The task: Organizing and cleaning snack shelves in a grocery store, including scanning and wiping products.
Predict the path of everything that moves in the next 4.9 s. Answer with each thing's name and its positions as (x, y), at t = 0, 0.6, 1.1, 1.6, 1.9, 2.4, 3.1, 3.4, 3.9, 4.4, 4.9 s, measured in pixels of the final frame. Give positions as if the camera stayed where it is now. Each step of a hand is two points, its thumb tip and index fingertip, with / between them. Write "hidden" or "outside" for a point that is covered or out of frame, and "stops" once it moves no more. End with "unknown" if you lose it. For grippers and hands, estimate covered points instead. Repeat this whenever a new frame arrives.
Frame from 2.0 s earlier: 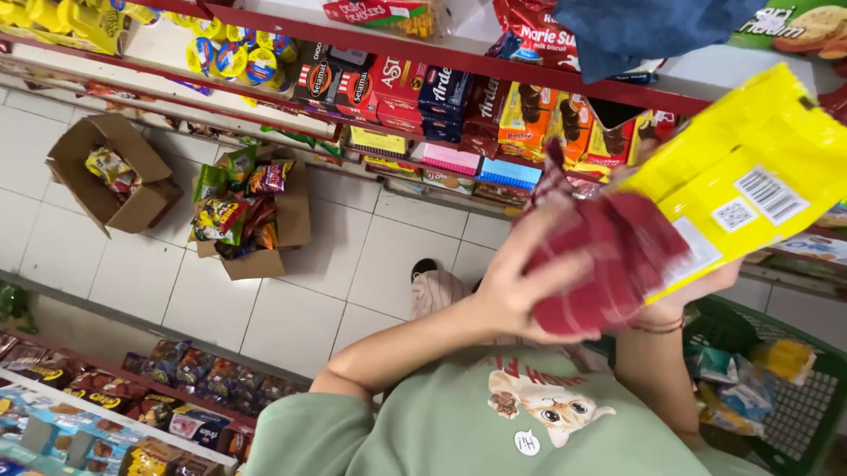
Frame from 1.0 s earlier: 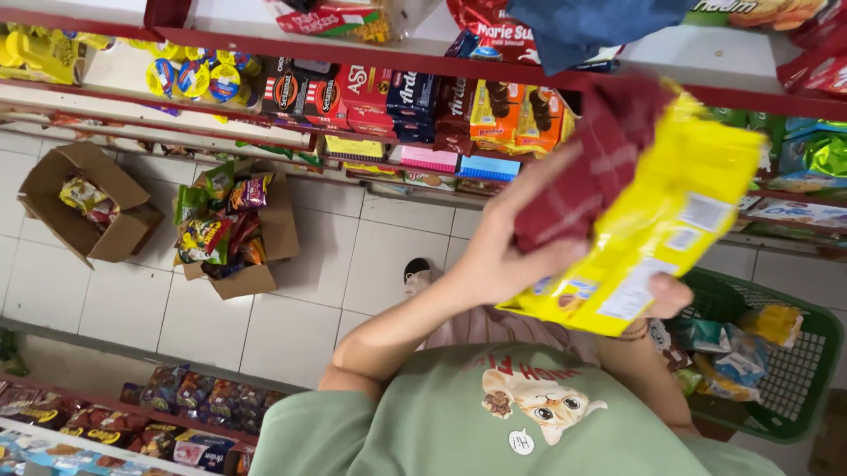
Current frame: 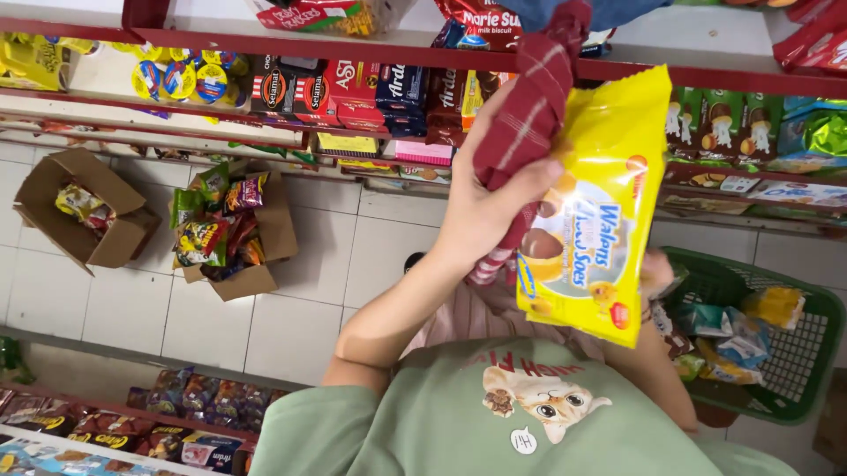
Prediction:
yellow Walens Choco Soes pack: (596, 212) (666, 170) (686, 161) (667, 197) (670, 201) (672, 160) (701, 213) (684, 168) (666, 153) (657, 153) (654, 143)
red checked cloth: (527, 132) (580, 164) (502, 38) outside outside stops
black barcode scanner: outside outside outside outside outside outside outside (461, 162) (463, 264) (474, 255) (458, 74)
left hand: (549, 172)/(520, 89) (579, 241)/(548, 147) (494, 109)/(472, 19) (594, 12)/outside (556, 198)/(596, 120) (519, 156)/(522, 122) outside (417, 223)/(442, 171) (394, 323)/(439, 260) (407, 316)/(445, 255) (432, 148)/(413, 59)
right hand: (622, 274)/(573, 200) (626, 238)/(640, 173) (759, 197)/(714, 137) (649, 169)/(541, 164) (665, 173)/(577, 165) (643, 229)/(660, 168) (723, 250)/(771, 206) (677, 215)/(720, 179) (651, 198)/(698, 165) (657, 191)/(687, 155) (668, 178)/(686, 130)

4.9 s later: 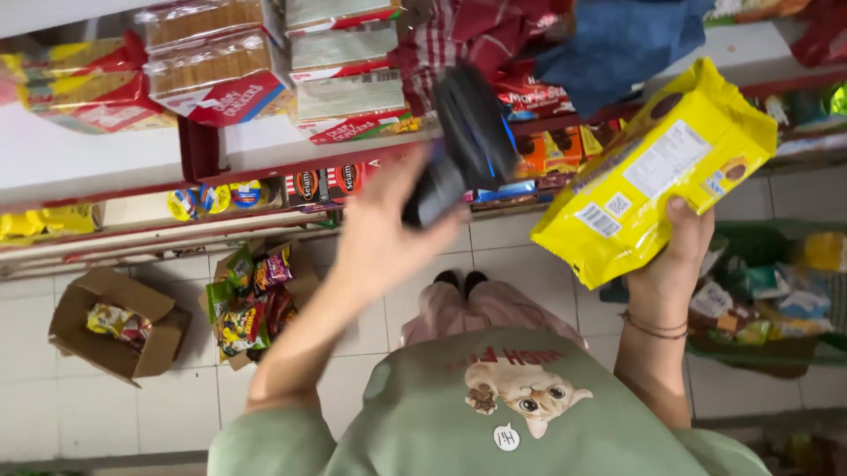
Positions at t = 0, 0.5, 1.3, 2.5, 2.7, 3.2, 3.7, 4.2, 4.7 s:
yellow Walens Choco Soes pack: (655, 172) (610, 188) (386, 231) outside outside outside outside outside outside
black barcode scanner: (463, 143) (386, 22) (483, 70) stops
left hand: (456, 216)/(425, 145) (403, 70)/(358, 21) (270, 299)/(240, 192) outside outside outside outside outside outside
right hand: (678, 204)/(681, 153) (642, 214)/(634, 161) (520, 150)/(448, 101) outside outside outside outside outside outside

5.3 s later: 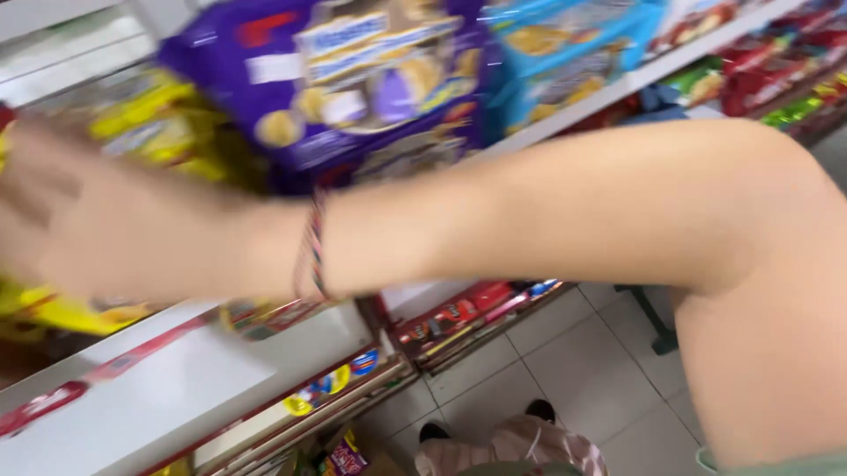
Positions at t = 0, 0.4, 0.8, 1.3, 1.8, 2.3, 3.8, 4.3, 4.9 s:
blue cloth: hidden (674, 114) (674, 114) (674, 114) (674, 114) (674, 114) (674, 114) (674, 114) (600, 119)
green plastic basket of snacks: hidden (810, 225) (810, 225) (810, 225) (812, 255) (809, 265) outside stops
left hand: (39, 190)/(62, 194) (489, 370)/(497, 350) (769, 267)/(780, 255) (765, 252)/(766, 247) (707, 261)/(685, 254) (692, 269)/(687, 269) (825, 191)/(812, 187) outside (651, 125)/(648, 98)
right hand: (81, 224)/(68, 194) (631, 392)/(601, 364) outside (840, 327)/(841, 323) (780, 334)/(772, 343) (763, 354)/(760, 356) (825, 226)/(804, 221) outside/(815, 146) (845, 124)/(798, 129)

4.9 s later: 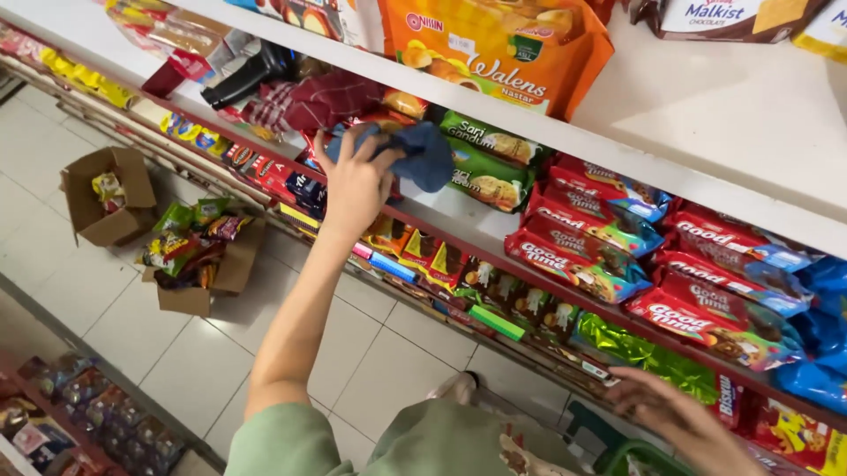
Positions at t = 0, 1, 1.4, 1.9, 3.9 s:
blue cloth: (404, 152) (645, 315) outside (828, 178) (828, 178)
brown Gery Malkist pack: (725, 16) (725, 16) (725, 16) outside outside
yellow Gery Malkist pack: (823, 26) (823, 26) (823, 26) (823, 26) outside
left hand: (387, 172)/(398, 152) (591, 314)/(665, 353) (726, 149)/outside (702, 1)/outside (630, 168)/(663, 152)
right hand: (632, 410)/(607, 371) (739, 410)/(706, 352) outside outside outside

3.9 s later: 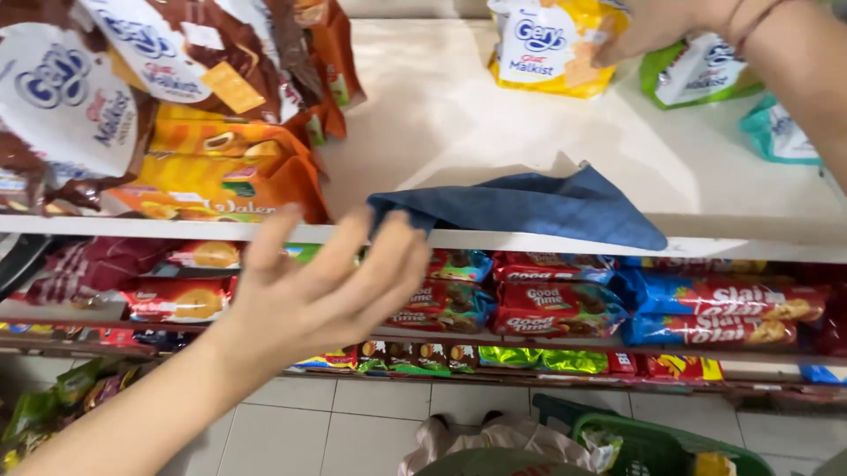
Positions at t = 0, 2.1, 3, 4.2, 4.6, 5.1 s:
yellow Gery Malkist pack: (553, 44) (479, 336) (492, 288) (533, 280) stops
green Gery Malkist pack: (699, 69) (708, 425) (592, 300) (643, 296) stops
teal Gery Malkist pack: (783, 132) (783, 132) (783, 132) (791, 141) (788, 164) (704, 220)
left hand: (385, 256)/(398, 237) (430, 383)/(430, 324) (486, 313)/(458, 262) (792, 155)/(796, 104) (811, 173)/(805, 111) (672, 275)/(674, 169)
right hand: (599, 63)/(618, 16) (723, 443)/(727, 359) (590, 325)/(654, 256) outside outside unknown

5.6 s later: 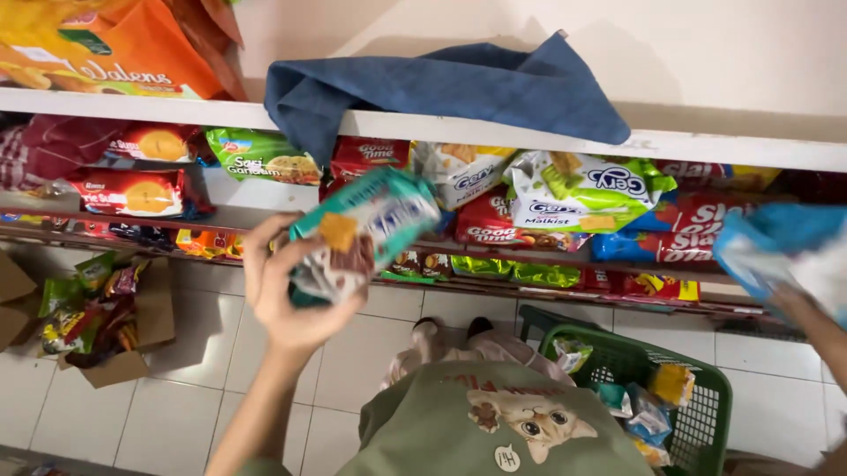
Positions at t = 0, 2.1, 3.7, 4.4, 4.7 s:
blue cloth: (443, 90) (443, 90) (428, 74) (379, 75) (422, 43)
teal Gery Malkist pack: (360, 235) (333, 179) stops
blue Gery Malkist pack: (787, 258) (736, 192) stops
blue Gery Malkist pack: hidden hidden (195, 195) (158, 200) (20, 181)
left hand: (358, 278)/(314, 241) (334, 240)/(315, 240) (199, 225)/(162, 189) (155, 215)/(115, 173) (249, 119)/(196, 23)

